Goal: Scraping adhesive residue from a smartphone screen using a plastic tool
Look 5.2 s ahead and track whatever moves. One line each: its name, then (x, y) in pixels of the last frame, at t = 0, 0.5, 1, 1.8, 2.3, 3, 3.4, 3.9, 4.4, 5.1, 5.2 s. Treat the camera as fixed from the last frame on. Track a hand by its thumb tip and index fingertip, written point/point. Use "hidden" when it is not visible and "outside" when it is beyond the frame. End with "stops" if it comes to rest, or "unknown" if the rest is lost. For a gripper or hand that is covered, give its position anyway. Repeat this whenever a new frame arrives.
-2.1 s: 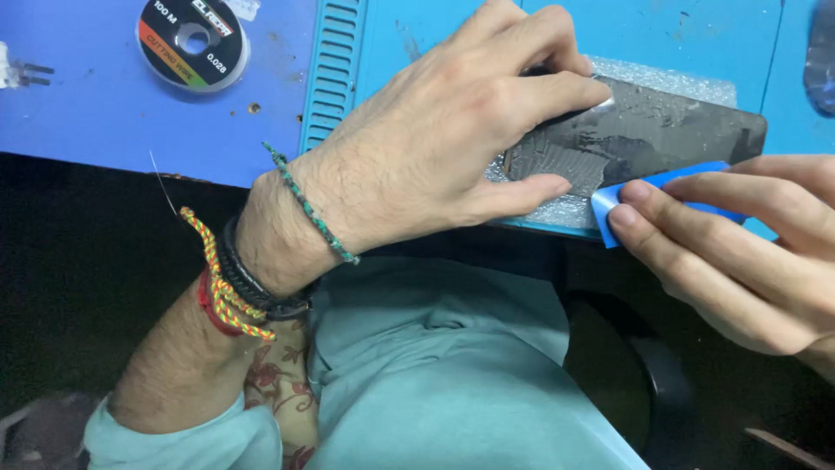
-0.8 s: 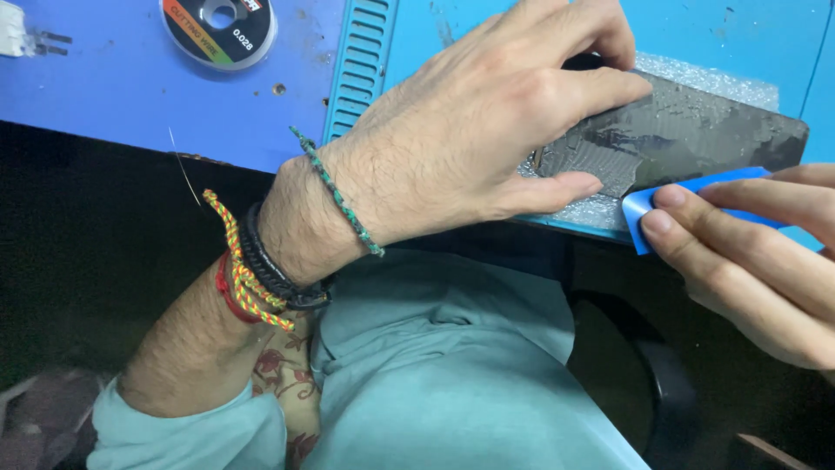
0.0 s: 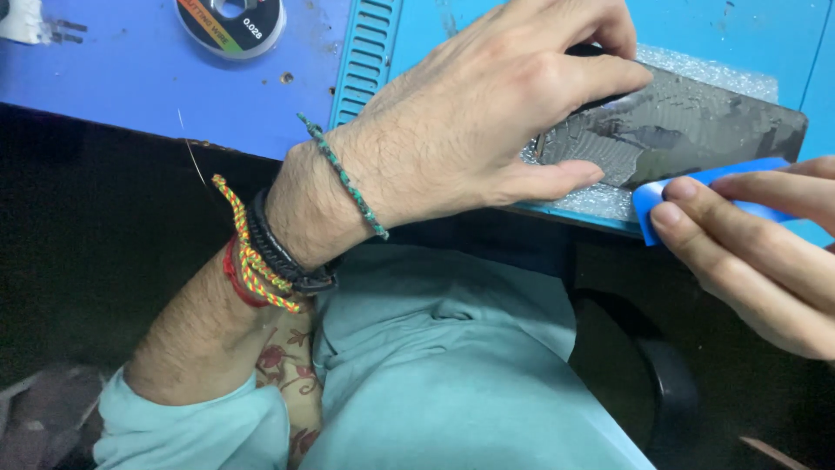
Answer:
blue plastic scraper card: (706, 191) (697, 192) (691, 188) (693, 189) (699, 187) (701, 181) (694, 178) (697, 174) (697, 169) stops
left hand: (595, 181)/(640, 92) (594, 181)/(630, 96) (594, 182)/(634, 96) (598, 184)/(637, 90) (600, 183)/(634, 88) (602, 181)/(647, 81) (594, 178)/(648, 77) (599, 183)/(643, 76) stops
right hand: (710, 257)/(656, 216) (695, 264)/(645, 215) (687, 261)/(634, 206) (691, 259)/(646, 207) (700, 263)/(647, 204) (697, 254)/(651, 196) (683, 244)/(648, 189) (693, 247)/(650, 186) (689, 239)/(647, 185) (692, 239)/(652, 185) (696, 245)/(648, 180)

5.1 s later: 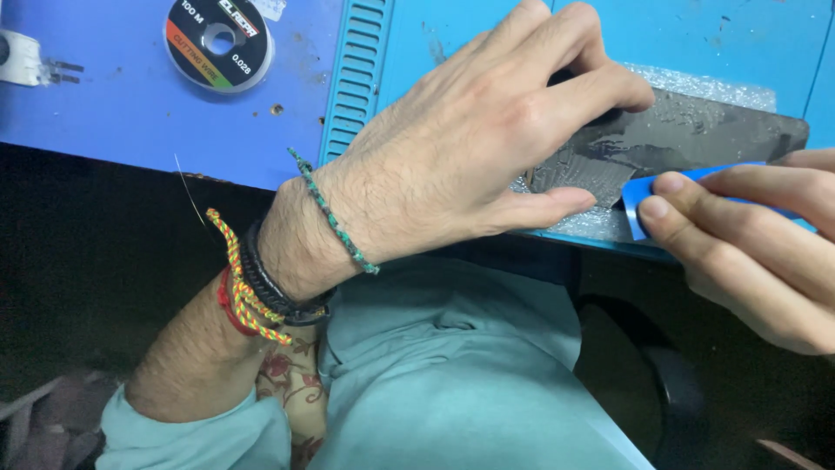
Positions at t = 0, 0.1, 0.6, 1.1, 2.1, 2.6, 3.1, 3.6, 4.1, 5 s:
blue plastic scraper card: (695, 189) (693, 185) (699, 181) (698, 184) (704, 184) (703, 182) (701, 186) (704, 179) (710, 173) (703, 173)
left hand: (595, 205)/(630, 101) (593, 209)/(628, 102) (595, 209)/(623, 103) (596, 209)/(620, 107) (601, 207)/(616, 109) (597, 209)/(614, 112) (596, 212)/(615, 112) (597, 212)/(614, 112) (595, 215)/(615, 108) (594, 215)/(614, 104)
right hand: (689, 257)/(647, 203) (693, 264)/(643, 198) (701, 256)/(649, 195) (707, 257)/(648, 197) (713, 253)/(654, 200) (708, 255)/(651, 195) (705, 254)/(650, 201) (701, 247)/(651, 197) (710, 237)/(656, 186) (716, 246)/(650, 190)

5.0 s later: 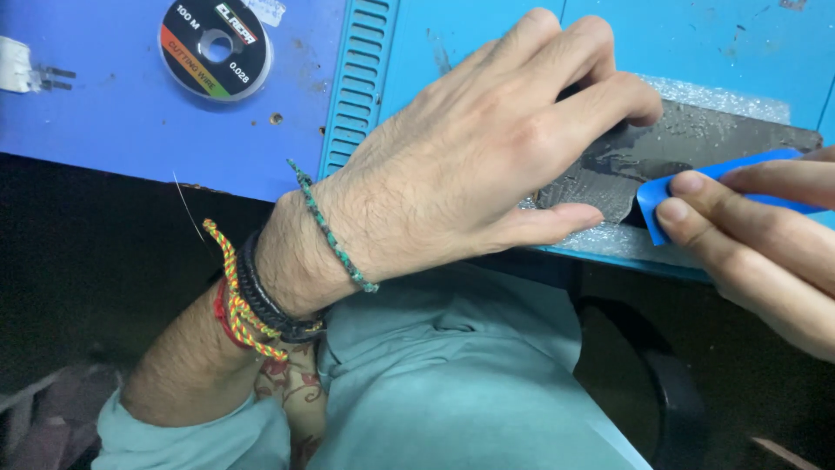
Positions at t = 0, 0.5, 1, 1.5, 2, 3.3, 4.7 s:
right hand: (725, 261)/(658, 203) (722, 241)/(663, 198) (710, 383)/(663, 201) (715, 256)/(664, 206) (718, 262)/(662, 202) (722, 272)/(668, 216) (703, 269)/(651, 212)

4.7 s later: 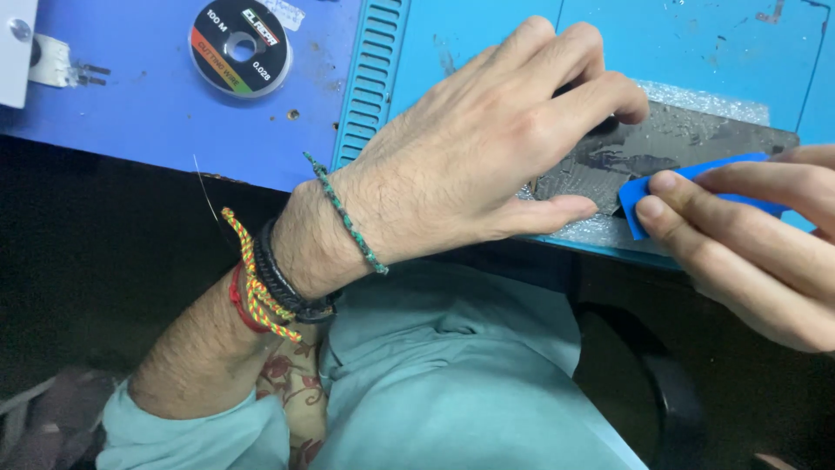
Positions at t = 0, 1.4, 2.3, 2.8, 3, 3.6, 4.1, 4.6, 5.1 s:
blue plastic scraper card: (693, 185) (696, 205) (695, 203) (693, 202) (691, 198) (697, 213) stops
right hand: (692, 259)/(642, 206) (702, 266)/(650, 224) (696, 268)/(644, 220) (688, 265)/(644, 221) (690, 271)/(638, 218) (701, 275)/(649, 232) (698, 280)/(650, 227) (693, 285)/(647, 229) (679, 268)/(644, 232)

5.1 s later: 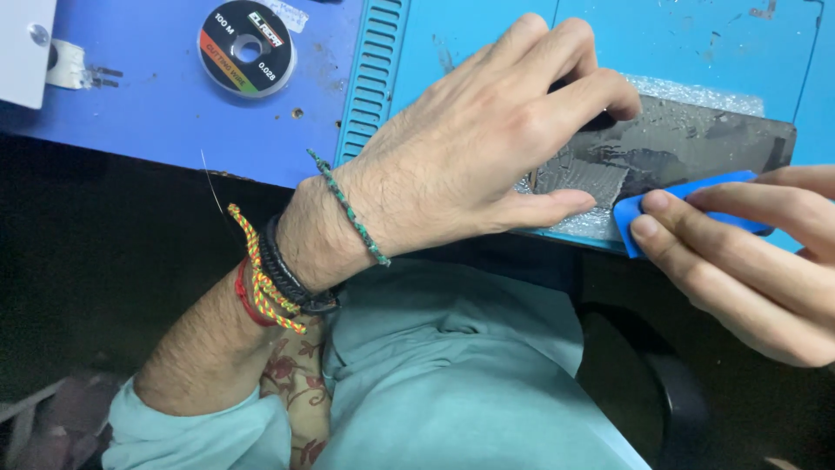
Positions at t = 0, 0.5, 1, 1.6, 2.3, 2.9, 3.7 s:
right hand: (675, 258)/(639, 223) (700, 394)/(640, 221) (685, 259)/(639, 223) (675, 252)/(632, 219) (666, 255)/(625, 217) (689, 370)/(634, 222) (680, 361)/(629, 222)

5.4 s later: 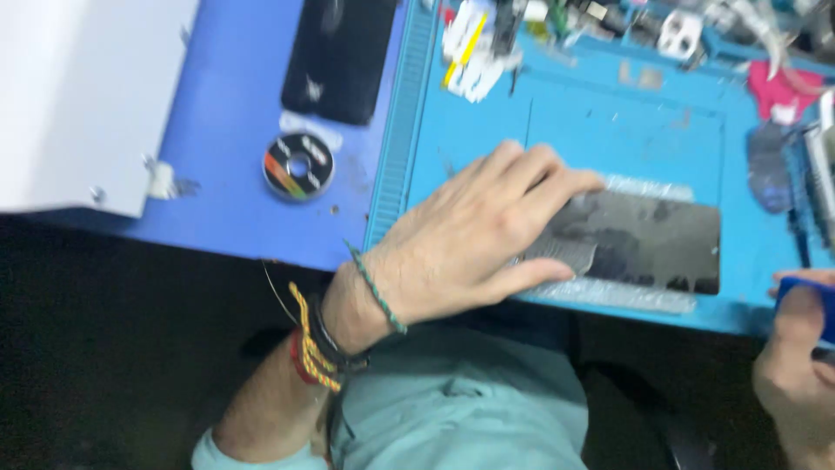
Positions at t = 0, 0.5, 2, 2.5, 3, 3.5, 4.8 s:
blue plastic scraper card: (809, 303) (771, 308) (788, 274) (787, 267) hidden hidden (599, 249)
left hand: (568, 282)/(593, 184) (564, 315)/(581, 240) (570, 245)/(604, 164) (569, 246)/(604, 163) (598, 194)/(643, 91) (547, 210)/(577, 127) (530, 258)/(542, 165)
right hand: (799, 285)/(780, 287) (738, 275)/(776, 266) (749, 241)/(762, 231) (772, 241)/(777, 233) (685, 192)/(701, 182) (596, 216)/(577, 198) (604, 264)/(594, 235)

